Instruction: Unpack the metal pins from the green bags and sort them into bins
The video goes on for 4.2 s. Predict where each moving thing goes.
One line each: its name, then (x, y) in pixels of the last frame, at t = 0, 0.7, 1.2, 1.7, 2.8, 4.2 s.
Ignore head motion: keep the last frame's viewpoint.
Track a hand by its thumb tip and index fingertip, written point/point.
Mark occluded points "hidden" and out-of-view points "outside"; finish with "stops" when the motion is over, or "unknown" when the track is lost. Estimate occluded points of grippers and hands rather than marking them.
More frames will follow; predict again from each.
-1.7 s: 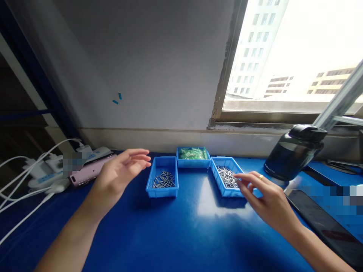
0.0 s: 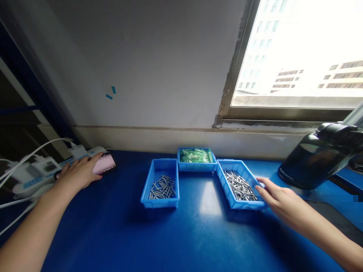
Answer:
blue plastic bin: (161, 184) (161, 183) (160, 182) (162, 182) (161, 186) (164, 191)
blue plastic bin: (240, 184) (240, 183) (253, 187) (246, 186) (239, 188) (238, 191)
bunch of metal screws: (162, 188) (162, 188) (159, 189) (161, 187) (161, 192) (161, 196)
bunch of metal pins: (239, 187) (239, 185) (253, 191) (245, 190) (227, 196) (219, 202)
left hand: (102, 165)/(102, 153) (147, 171)/(144, 179) (152, 178)/(141, 185) (155, 175)/(145, 182) (160, 176)/(155, 175) (163, 178)/(159, 175)
right hand: (264, 191)/(253, 187) (256, 185)/(252, 182) (267, 183)/(264, 177) (259, 187)/(256, 178) (247, 208)/(243, 184) (237, 265)/(223, 261)

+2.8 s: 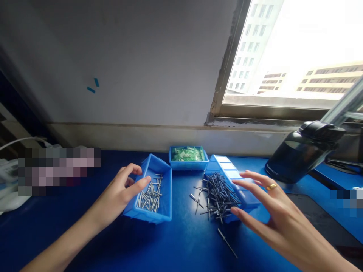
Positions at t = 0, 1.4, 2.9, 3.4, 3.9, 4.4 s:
blue plastic bin: (150, 189) (154, 192) (175, 182) (161, 179) (140, 178) (139, 191)
blue plastic bin: (230, 187) (229, 190) (225, 186) stops
bunch of metal screws: (150, 195) (150, 199) (183, 209) stops
bunch of metal pins: (218, 196) (210, 205) stops
left hand: (148, 178)/(143, 177) (151, 181)/(148, 176) (171, 218)/(182, 204) (159, 207)/(161, 191) (134, 180)/(121, 168) (131, 183)/(128, 171)
right hand: (238, 208)/(234, 183) (228, 268)/(214, 263) (231, 207)/(223, 177) (231, 206)/(222, 179) (233, 206)/(221, 181) (231, 211)/(220, 186)

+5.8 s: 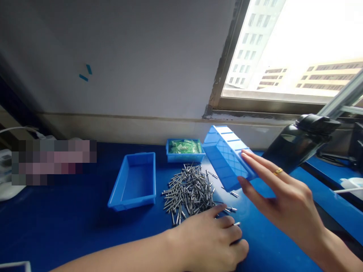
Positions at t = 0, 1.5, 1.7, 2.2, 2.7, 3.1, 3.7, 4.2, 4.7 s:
blue plastic bin: (134, 181) (134, 181) (134, 181) (134, 181) (142, 179) (145, 184) (138, 193) stops
blue plastic bin: (230, 157) (230, 177) (230, 178) (232, 180) (232, 180) (235, 181) stops
bunch of green bags: (184, 147) (184, 147) (184, 147) (184, 147) (184, 147) (184, 147) (184, 146) (183, 153) (190, 181)
left hand: (244, 259)/(241, 245) (226, 233)/(219, 232) (225, 234)/(219, 233) (209, 266)/(207, 261) (151, 208)/(155, 195) (157, 211)/(160, 202) (146, 172)/(147, 171) stops
right hand: (243, 180)/(240, 156) (245, 181)/(238, 169) (246, 177)/(242, 167) (247, 182)/(243, 167) (244, 188)/(241, 171) (253, 178)/(245, 165) (200, 145)/(204, 153) (202, 147)/(203, 146) (213, 161)/(214, 160)

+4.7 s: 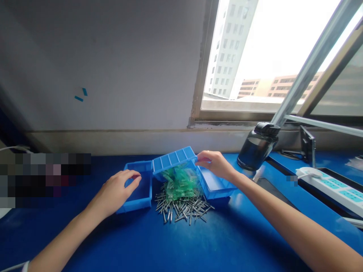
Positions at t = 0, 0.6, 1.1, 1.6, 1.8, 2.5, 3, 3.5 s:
blue plastic bin: (175, 162) (175, 165) (180, 145) (175, 150) (177, 154) stops
left hand: (141, 179)/(140, 177) (141, 179)/(141, 178) (141, 179)/(141, 177) (140, 176)/(140, 176) (141, 175)/(140, 177) (145, 172)/(147, 178) (159, 217)/(160, 220) unknown
right hand: (196, 164)/(198, 163) (204, 168)/(201, 167) (199, 152)/(200, 151) (190, 149)/(190, 150) (191, 150)/(191, 153) (200, 165)/(197, 160) (204, 185)/(200, 179) (201, 223)/(201, 221)

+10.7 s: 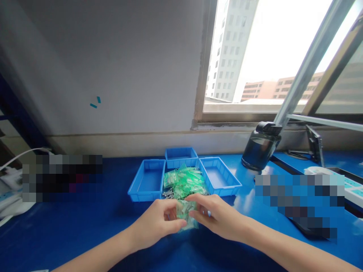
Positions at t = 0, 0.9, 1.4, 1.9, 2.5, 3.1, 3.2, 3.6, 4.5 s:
small green bag: (186, 214) (186, 211) (184, 211) (183, 209) (187, 202) (186, 209) stops
left hand: (186, 223)/(184, 225) (187, 223)/(187, 221) (183, 216)/(184, 219) (182, 218)/(183, 220) (186, 206)/(183, 200) (184, 213)/(181, 202) (184, 212)/(180, 203) (187, 217)/(183, 206) (185, 214)/(183, 213)
right hand: (192, 215)/(186, 205) (193, 213)/(190, 209) (190, 211)/(192, 211) (190, 213)/(192, 213) (194, 210)/(196, 207) (195, 209)/(191, 205) (193, 210)/(191, 204) (190, 211)/(189, 206) (191, 206)/(190, 206)

